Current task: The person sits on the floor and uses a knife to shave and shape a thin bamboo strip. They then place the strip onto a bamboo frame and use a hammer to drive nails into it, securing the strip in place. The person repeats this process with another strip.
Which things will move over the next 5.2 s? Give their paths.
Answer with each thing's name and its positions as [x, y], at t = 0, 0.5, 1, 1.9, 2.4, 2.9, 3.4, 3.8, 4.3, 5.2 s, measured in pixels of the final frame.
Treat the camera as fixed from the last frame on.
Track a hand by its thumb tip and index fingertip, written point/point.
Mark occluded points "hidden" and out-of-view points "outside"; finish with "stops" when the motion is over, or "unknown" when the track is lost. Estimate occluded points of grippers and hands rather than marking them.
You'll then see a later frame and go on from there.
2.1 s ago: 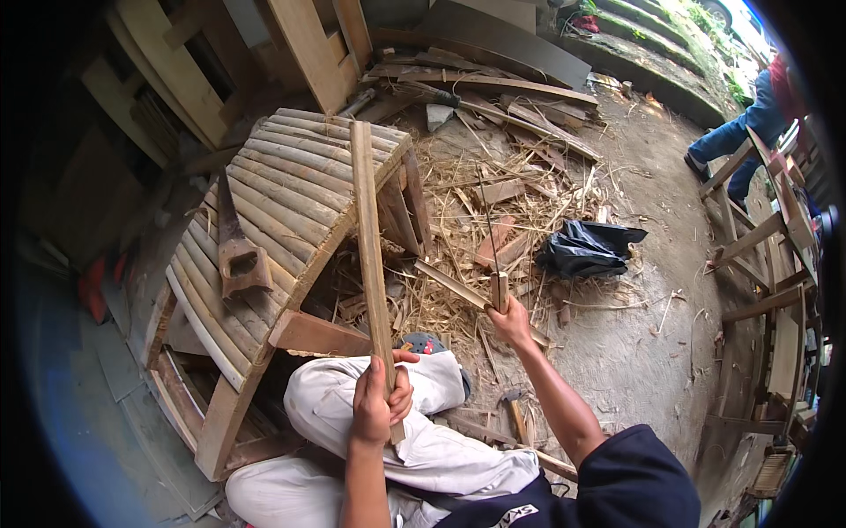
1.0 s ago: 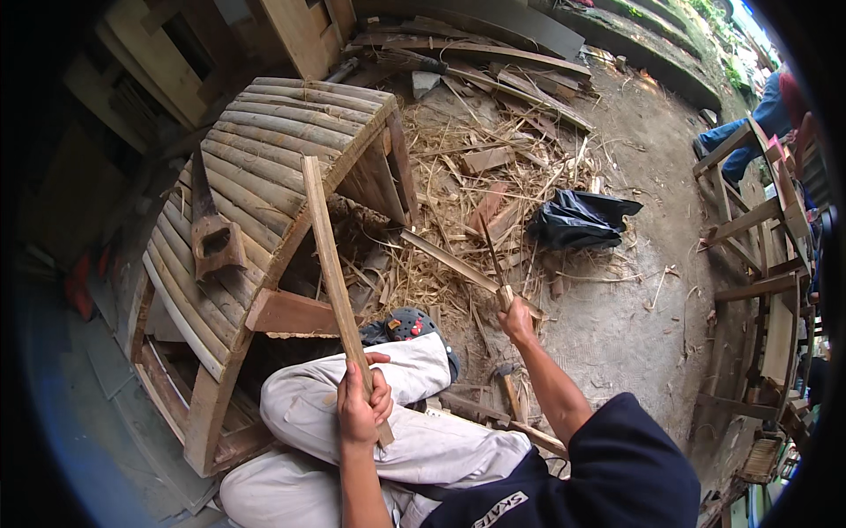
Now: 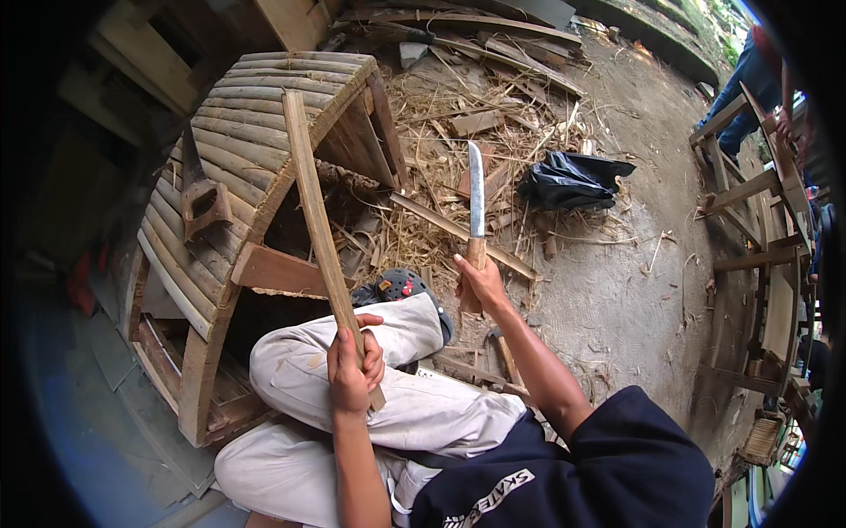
thin bamboo strip: [324, 251] [347, 261] [239, 273] [143, 404] [124, 413] [131, 380] [141, 390] [131, 396] [139, 398] [132, 387]
long knife with wooden handle: [477, 227] [481, 225] [438, 223] [196, 361] [113, 372] [162, 409] [128, 371] [157, 401] [142, 372] [162, 408]
left hand: [339, 324]/[379, 321] [346, 317]/[386, 316] [288, 363]/[337, 334] [181, 436]/[181, 421] [152, 433]/[150, 406] [171, 419]/[169, 398] [177, 432]/[178, 408] [168, 435]/[168, 406] [170, 429]/[166, 400] [174, 427]/[170, 403]
right hand: [457, 257]/[464, 265] [460, 276]/[468, 275] [457, 293]/[440, 304] [234, 417]/[249, 392] [142, 381]/[141, 339] [168, 399]/[156, 357] [148, 380]/[150, 340] [158, 387]/[158, 342] [159, 374]/[160, 327] [166, 394]/[161, 345]

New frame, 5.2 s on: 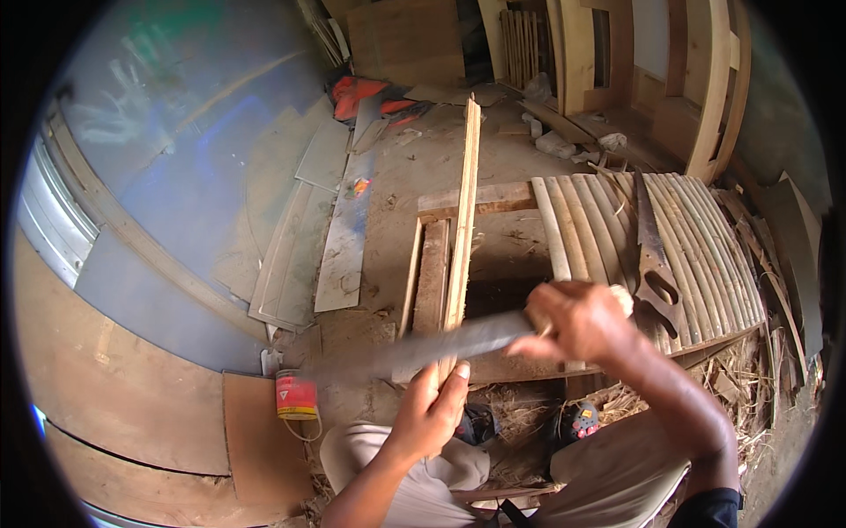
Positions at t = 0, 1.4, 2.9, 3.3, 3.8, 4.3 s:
thin bamboo strip: [459, 277] [432, 258] [451, 341] [311, 452] [358, 398] [342, 361]
long knife with wooden handle: [469, 338] [463, 283] [554, 202] [509, 307] [455, 398] [424, 376]
left hand: [468, 368]/[473, 340] [466, 369]/[453, 363] [410, 462]/[409, 424] outside/[128, 503] [55, 277]/[131, 260] [60, 288]/[106, 254]
right hand: [515, 350]/[549, 313] [502, 321]/[542, 294] [505, 238]/[499, 246] [471, 293]/[470, 308] [472, 452]/[460, 453] [447, 446]/[453, 430]

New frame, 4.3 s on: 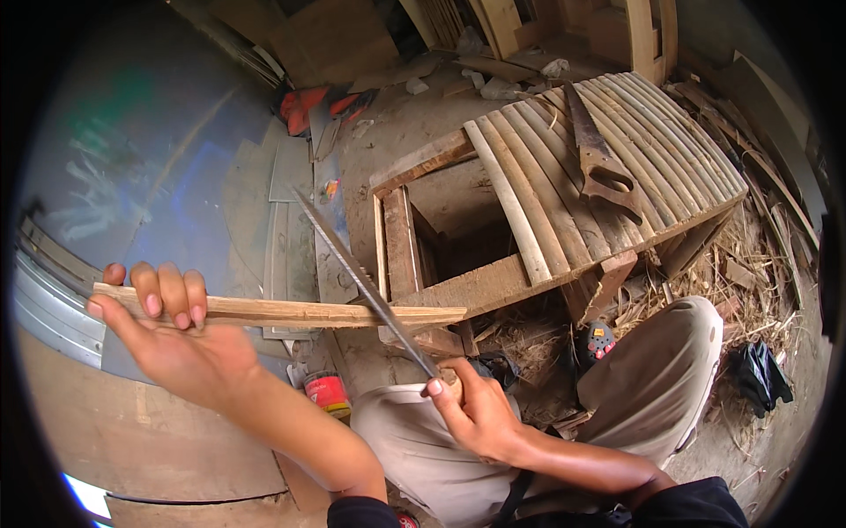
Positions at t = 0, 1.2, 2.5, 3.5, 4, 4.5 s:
thin bamboo strip: [291, 314] [300, 365] [356, 346] [315, 374] [300, 367] [293, 375]
long knife with wooden handle: [394, 325] [443, 334] [445, 342] [453, 344] [433, 351] [406, 356]
left hand: [88, 312]/[114, 282] [123, 413]/[158, 404] [191, 376]/[232, 376] [136, 442]/[170, 437] [140, 423]/[150, 396] [149, 438]/[159, 409]
right hand: [430, 384]/[441, 372] [448, 381]/[459, 378] [460, 382]/[475, 376] [462, 378]/[471, 382] [462, 382]/[471, 381] [429, 397]/[444, 384]

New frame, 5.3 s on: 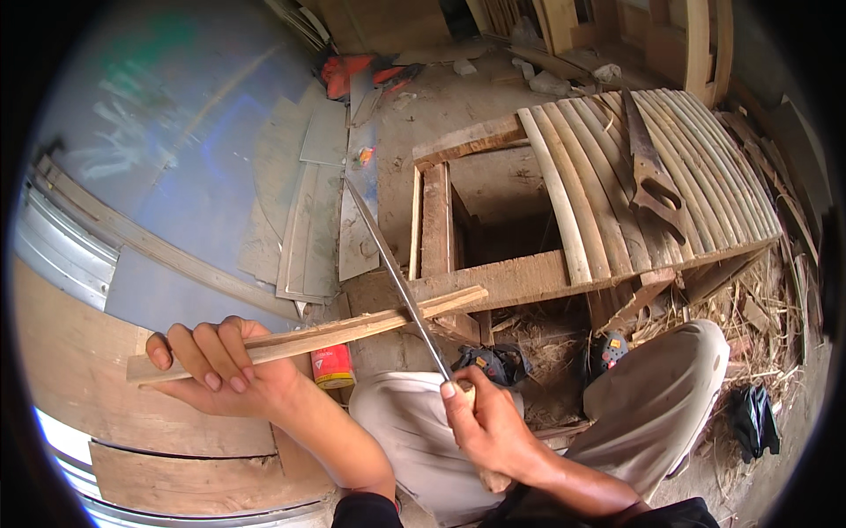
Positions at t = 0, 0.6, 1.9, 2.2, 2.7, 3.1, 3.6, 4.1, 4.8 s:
thin bamboo strip: [315, 338] [321, 333] [324, 312] [325, 316] [336, 335] [421, 343] [418, 291] [265, 250] [272, 296]
long knife with wooden handle: [426, 337] [468, 333] [483, 318] [483, 333] [504, 331] [570, 260] [493, 151] [372, 99] [363, 319]
left hand: [145, 382]/[166, 366] [136, 384]/[160, 365] [151, 338]/[175, 326] [145, 347]/[170, 334] [180, 377]/[214, 374] [273, 403]/[300, 402] [353, 108]/[493, 84] [83, 174]/[120, 125] [85, 260]/[115, 249]
right hand: [444, 398]/[453, 392] [461, 362]/[468, 363] [485, 346]/[473, 365] [480, 364]/[478, 377] [494, 344]/[494, 360] [548, 253]/[538, 258] [408, 235]/[437, 192] [419, 304]/[450, 242] [397, 388]/[393, 380]

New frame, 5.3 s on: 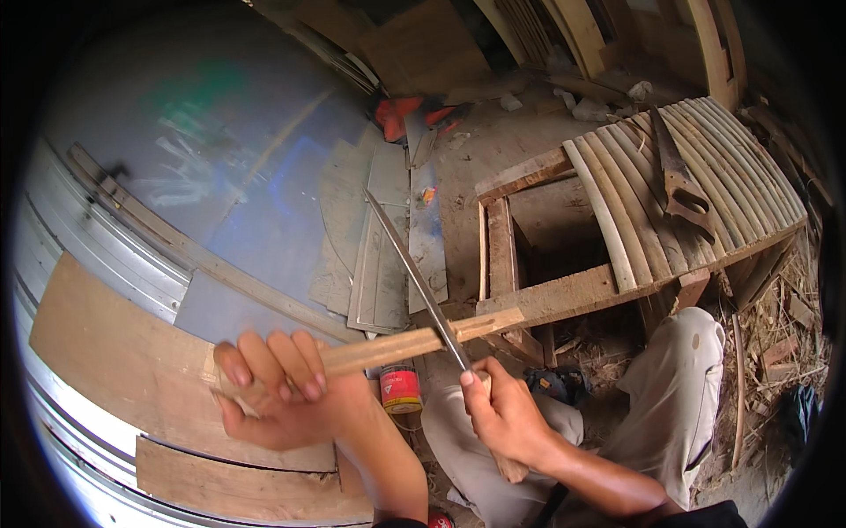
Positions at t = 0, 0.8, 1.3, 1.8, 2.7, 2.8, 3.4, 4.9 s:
thin bamboo strip: [377, 351] [388, 381] [383, 387] [406, 387] [400, 389] [400, 388] [416, 379] [410, 393]
long knife with wooden handle: [449, 341] [394, 388] [412, 378] [411, 381] [487, 356] [485, 355] [450, 389] [453, 391]
left hand: [210, 398]/[244, 380] [240, 463]/[256, 434] [242, 466]/[260, 442] [242, 486]/[263, 454] [248, 467]/[263, 448] [249, 469]/[264, 450] [251, 455]/[266, 445] [260, 471]/[294, 473]
right hand: [446, 381]/[459, 375] [418, 441]/[438, 422] [431, 421]/[457, 405] [433, 427]/[451, 412] [479, 398]/[496, 398] [490, 385]/[506, 390] [481, 423]/[499, 415] [480, 425]/[500, 418]

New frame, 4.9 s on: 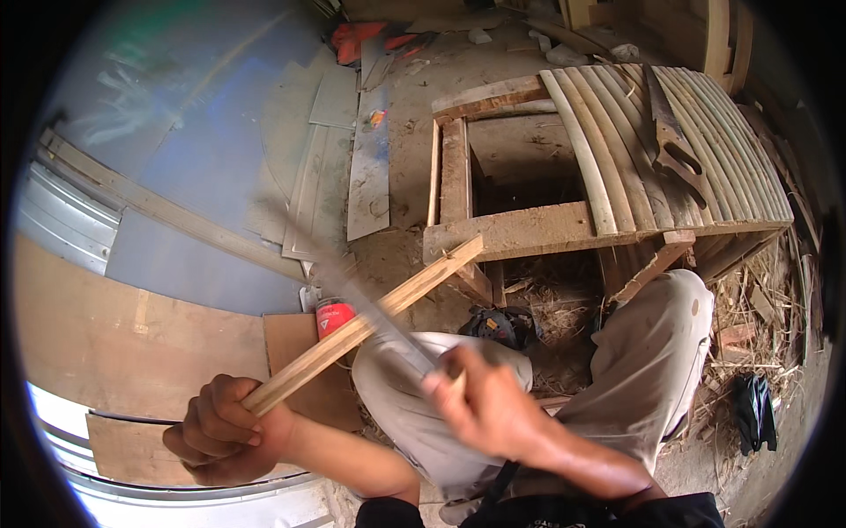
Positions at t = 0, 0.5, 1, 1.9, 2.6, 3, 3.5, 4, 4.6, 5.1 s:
thin bamboo strip: [344, 341] [334, 319] [442, 97] [554, 154] [562, 156] [562, 159] [560, 159] [554, 155] [562, 149] [545, 123]
long knife with wooden handle: [397, 337] [503, 293] [711, 164] [713, 145] stops
left hand: [181, 455]/[217, 454] [166, 434]/[195, 421] [450, 166]/[468, 172] [556, 160]/[554, 163] [566, 167]/[568, 174] [564, 163]/[569, 171] [565, 165]/[568, 173] [556, 154]/[561, 162] [559, 147]/[567, 156] [548, 128]/[555, 136]
right hand: [431, 382]/[452, 370] [513, 310]/[512, 335] [717, 185]/[695, 209] [677, 156]/[680, 152] [615, 203]/[618, 196] [616, 202]/[619, 198] [613, 202]/[617, 197] [584, 251]/[594, 226] [575, 240]/[590, 240] [577, 268]/[578, 265]

